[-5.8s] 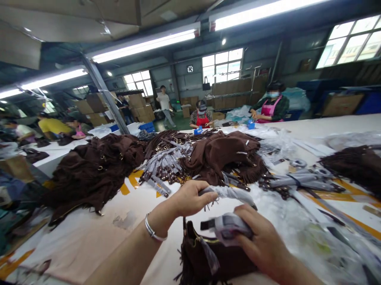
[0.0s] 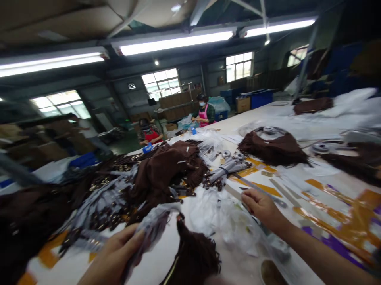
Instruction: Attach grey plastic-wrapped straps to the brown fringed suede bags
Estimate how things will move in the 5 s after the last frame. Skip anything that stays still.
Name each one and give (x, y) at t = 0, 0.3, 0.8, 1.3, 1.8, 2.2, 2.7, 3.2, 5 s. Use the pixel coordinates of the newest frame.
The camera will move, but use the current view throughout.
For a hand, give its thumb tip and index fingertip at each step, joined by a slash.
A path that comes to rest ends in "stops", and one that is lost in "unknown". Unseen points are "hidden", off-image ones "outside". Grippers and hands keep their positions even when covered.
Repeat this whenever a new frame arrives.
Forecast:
brown fringed suede bag: (193, 257) outside outside outside outside outside outside outside hidden
coiled grey plastic-wrapped strap: (152, 230) (146, 241) (132, 256) (120, 270) (115, 280) outside outside outside hidden
flat beige-grey paper strip: (235, 193) (172, 248) (152, 261) (142, 262) (121, 278) outside outside outside hidden
left hand: (145, 233)/(148, 240) (137, 239)/(143, 235) (123, 254)/(131, 242) (116, 268)/(122, 269) (113, 272)/(122, 277) outside outside outside unknown
right hand: (242, 197)/(241, 202) (176, 250)/(186, 259) (149, 257)/(160, 267) (140, 275)/(147, 269) outside/(127, 280) (131, 279)/outside outside outside (275, 232)/(281, 241)

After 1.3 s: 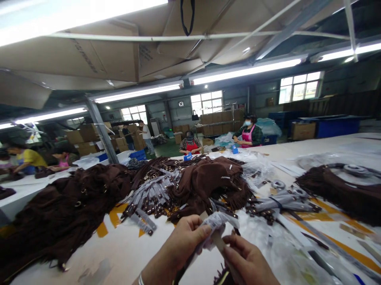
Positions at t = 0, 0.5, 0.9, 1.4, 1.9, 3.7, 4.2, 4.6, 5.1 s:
brown fringed suede bag: (223, 277) (227, 279) outside outside outside hidden hidden hidden (239, 279)
coiled grey plastic-wrapped strap: (211, 232) (206, 237) (220, 262) (228, 280) outside hidden hidden hidden (226, 230)
flat beige-grey paper strip: (218, 239) (214, 237) (219, 245) (223, 256) (224, 266) hidden hidden hidden (223, 231)
left hand: (214, 227)/(208, 233) (209, 230)/(207, 240) (222, 258)/(222, 267) (222, 274)/outside outside unknown
right hand: (222, 245)/(217, 248) (228, 275)/(217, 241) (221, 241)/(220, 249) (220, 245)/(217, 246) (228, 269)/(232, 278) outside outside outside (229, 235)/(234, 249)

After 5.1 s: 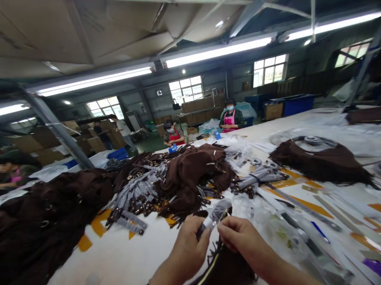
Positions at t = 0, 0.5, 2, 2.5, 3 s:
brown fringed suede bag: (227, 268) (218, 272) (222, 265) (223, 219) (265, 211)
coiled grey plastic-wrapped strap: (211, 222) (207, 221) (208, 242) (217, 207) (228, 167)
left hand: (209, 227)/(210, 234) (201, 231)/(204, 235) (214, 228)/(217, 240) unknown
right hand: (215, 227)/(221, 239) (206, 225)/(213, 237) (217, 231)/(206, 223) (219, 229)/(217, 217) unknown

